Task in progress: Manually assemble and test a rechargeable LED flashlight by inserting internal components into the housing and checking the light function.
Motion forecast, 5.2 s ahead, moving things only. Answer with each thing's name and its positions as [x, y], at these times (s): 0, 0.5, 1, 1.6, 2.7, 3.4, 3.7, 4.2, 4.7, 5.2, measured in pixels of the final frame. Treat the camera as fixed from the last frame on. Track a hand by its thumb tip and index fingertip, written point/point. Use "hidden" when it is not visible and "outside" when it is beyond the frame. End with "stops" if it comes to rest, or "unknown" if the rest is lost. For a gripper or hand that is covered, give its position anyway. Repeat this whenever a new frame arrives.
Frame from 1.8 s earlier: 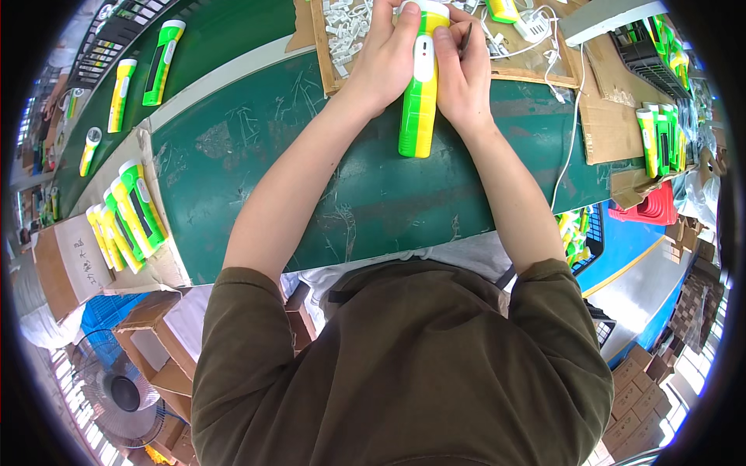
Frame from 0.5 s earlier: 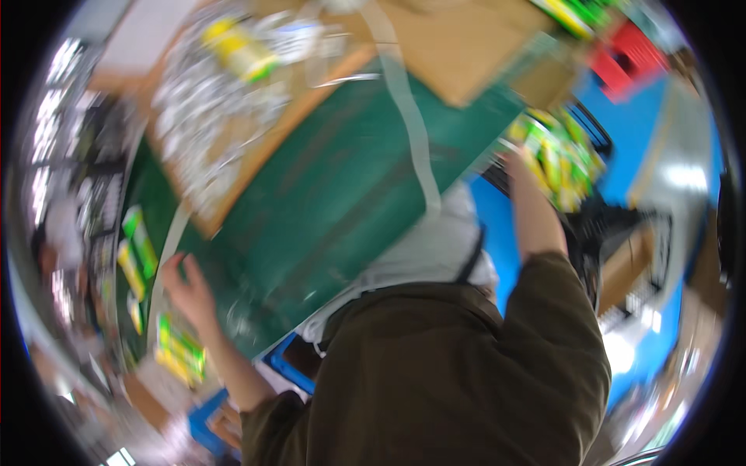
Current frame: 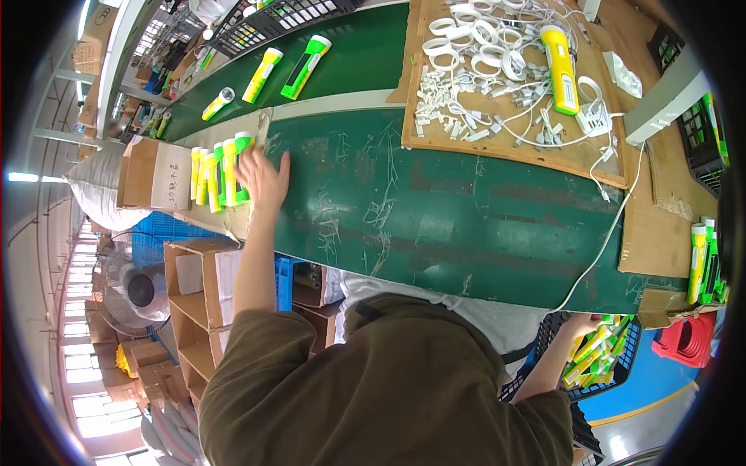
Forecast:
green and yellow flashlight: [304, 68] [302, 59] [452, 117] [454, 117] [456, 112] [459, 113] [461, 116] [453, 111] [455, 107] [458, 115]
small flat black panel: hidden [613, 354] [520, 147] [520, 151] [494, 169] [488, 142] [499, 148] [507, 147] [516, 144] [510, 132]
left hand: [286, 156]/[261, 144] [310, 64]/[295, 64] [453, 84]/[480, 97] [455, 83]/[473, 100] [459, 82]/[475, 88] [477, 99]/[478, 88] [480, 101]/[481, 95] [459, 84]/[478, 99] [445, 75]/[477, 98] [442, 74]/[483, 109]
right hand: [593, 303]/[595, 304] [624, 331]/[623, 338] [510, 122]/[521, 137] [500, 136]/[518, 135] [472, 174]/[478, 164] [456, 142]/[486, 145] [468, 142]/[492, 149] [481, 137]/[504, 142] [495, 132]/[496, 143] [497, 128]/[496, 137]

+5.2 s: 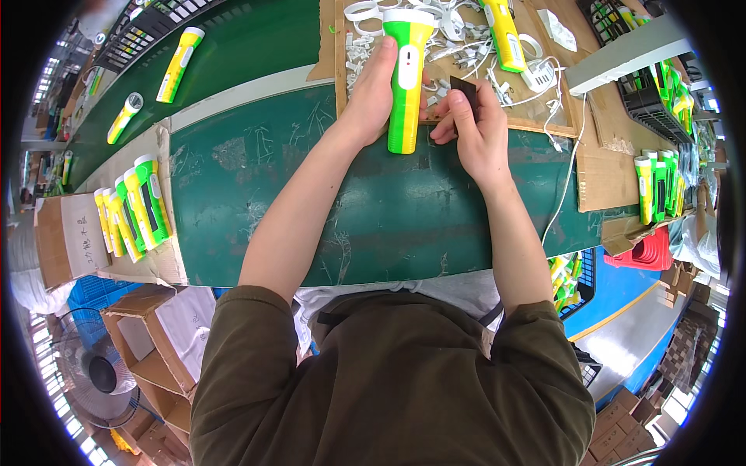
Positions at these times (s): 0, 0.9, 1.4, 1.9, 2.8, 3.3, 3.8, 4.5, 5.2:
green and yellow flashlight: [407, 82] [407, 82] [408, 81] [418, 88] [415, 100] [420, 109] [432, 127] [437, 128] [373, 95]
small flat black panel: [464, 94] [453, 100] [453, 102] [462, 106] [445, 116] [465, 87] [476, 86] [486, 86] [421, 106]
left hand: [380, 37]/[426, 72] [389, 40]/[427, 65] [389, 41]/[426, 60] [417, 53]/[426, 56] [401, 41]/[410, 37] [394, 44]/[407, 31] [409, 56]/[430, 51] [417, 56]/[436, 52] [319, 43]/[360, 37]
right hand: [451, 92]/[447, 101] [438, 99]/[442, 101] [438, 103]/[442, 97] [427, 109]/[446, 102] [415, 135]/[435, 110] [440, 80]/[449, 81] [459, 79]/[459, 74] [470, 77]/[463, 73] [400, 132]/[418, 115]

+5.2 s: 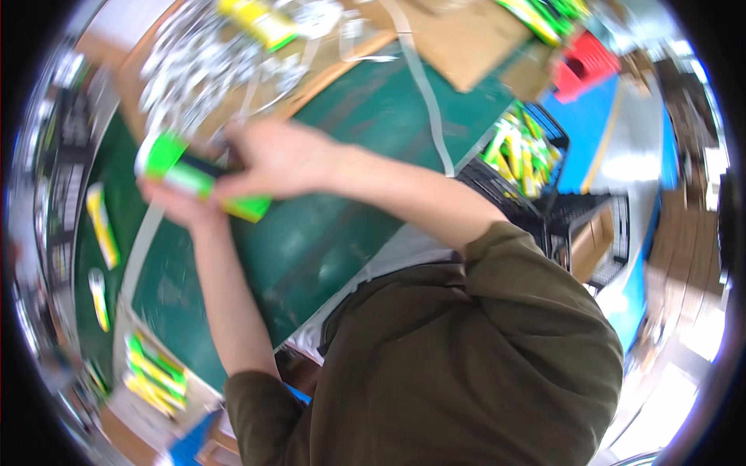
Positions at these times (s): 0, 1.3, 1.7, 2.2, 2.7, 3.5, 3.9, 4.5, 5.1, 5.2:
green and yellow flashlight: [103, 225] [103, 225] [103, 225] [203, 196] [202, 144] [180, 146] [376, 96] hidden hidden hidden
green and yellow flashlight: [99, 299] [99, 299] [99, 299] [99, 299] [99, 299] [99, 299] [99, 299] [99, 299] [104, 263] [105, 260]
small flat black panel: [230, 155] hidden hidden [547, 130] [249, 113] [246, 135] [474, 156] hidden hidden hidden
left hand: [144, 175]/[166, 139] [147, 258]/[126, 262] [126, 227]/[106, 237] [202, 226]/[235, 189] [173, 126]/[233, 114] [154, 150]/[207, 119] [303, 207]/[294, 153] [226, 220]/[217, 207] [115, 271]/[93, 263] [110, 273]/[92, 262]
right hand: [226, 194]/[239, 160] [459, 145]/[462, 142] [459, 183]/[465, 187] [517, 99]/[523, 103] [217, 129]/[240, 127] [217, 159]/[235, 140] [439, 189]/[431, 150] [480, 142]/[473, 143] [465, 185]/[467, 179] [461, 196]/[465, 188]

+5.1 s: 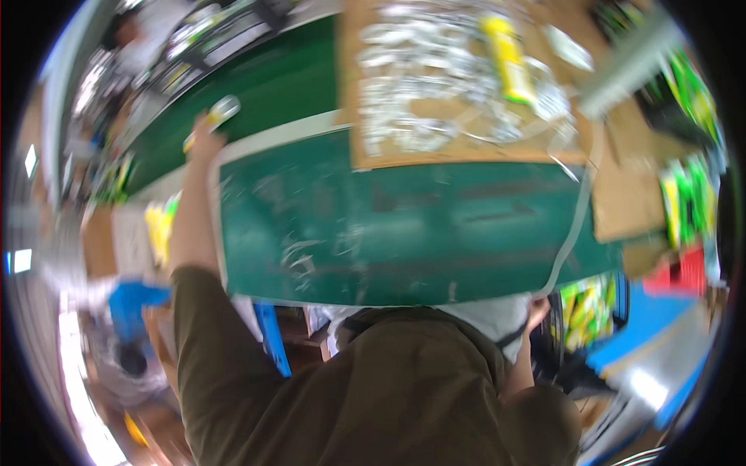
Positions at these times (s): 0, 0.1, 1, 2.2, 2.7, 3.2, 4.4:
green and yellow flashlight: [211, 123] [211, 122] [376, 132] [396, 132] [386, 134] [388, 139] [369, 135]
small flat black panel: hidden hidden [615, 317] [456, 142] [457, 127] [465, 137] [451, 136]
left hand: [213, 137]/[199, 114] [207, 134]/[198, 113] [349, 90]/[391, 108] [375, 95]/[414, 116] [375, 99]/[398, 94] [364, 94]/[400, 100] [329, 88]/[386, 98]
right hand: [531, 291]/[536, 288] [523, 298]/[530, 294] [615, 287]/[615, 293] [432, 134]/[439, 122] [453, 133]/[455, 116] [456, 131]/[442, 112] [429, 133]/[442, 116]

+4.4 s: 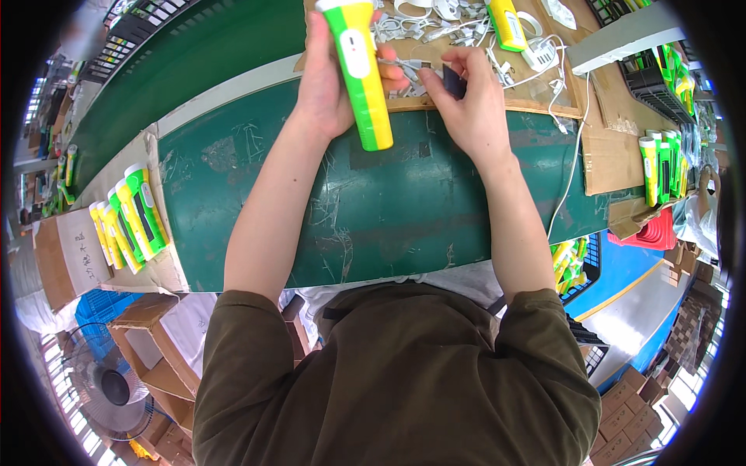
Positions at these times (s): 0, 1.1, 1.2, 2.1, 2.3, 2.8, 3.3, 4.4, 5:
green and yellow flashlight: [360, 73] [373, 84] [381, 76] [365, 65] [365, 67] [378, 74] [376, 75] [388, 78] [391, 77]
small flat black panel: [453, 82] [419, 98] [417, 83] [401, 170] [406, 167] [416, 88] [466, 74] [422, 82] [454, 75]
left hand: [313, 17]/[383, 33] [380, 35]/[395, 51] [382, 32]/[405, 47] [339, 20]/[379, 26] [333, 21]/[371, 22] [374, 29]/[376, 29] [377, 31]/[391, 41] [361, 21]/[394, 26] [408, 49]/[391, 28]
right hand: [429, 76]/[445, 59] [412, 98]/[421, 87] [413, 96]/[425, 88] [411, 169]/[399, 155] [417, 167]/[402, 155] [378, 108]/[412, 77] [436, 73]/[455, 61] [389, 112]/[423, 82] [443, 80]/[456, 70]

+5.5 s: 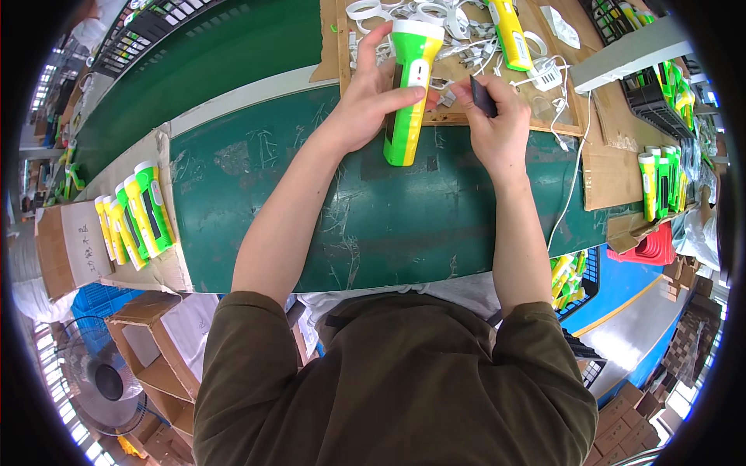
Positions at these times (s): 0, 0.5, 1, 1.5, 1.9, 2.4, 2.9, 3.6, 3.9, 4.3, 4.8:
green and yellow flashlight: [409, 93] [410, 98] [410, 102] [407, 102] [403, 99] [391, 94] [371, 65] [640, 184] [652, 189] hidden hidden
small flat black panel: [483, 97] [473, 97] [463, 102] [462, 96] [466, 91] [463, 92] [391, 105] [637, 196] [640, 177] [479, 143] [472, 124]
left hand: [428, 94]/[392, 30] [439, 117]/[407, 39] [436, 113]/[410, 42] [435, 111]/[404, 43] [433, 105]/[404, 46] [414, 92]/[398, 64] [343, 51]/[375, 46] [376, 65]/[403, 69] [401, 74]/[420, 81] [446, 80]/[452, 73] [188, 184]/[155, 186]
right hand: [458, 95]/[464, 83] [452, 100]/[462, 95] [457, 108]/[459, 96] [446, 97]/[452, 88] [454, 97]/[457, 89] [460, 99]/[465, 87] [384, 129]/[411, 97] [629, 200]/[637, 202] [633, 182]/[644, 182] [454, 122]/[476, 136] [446, 116]/[455, 118]

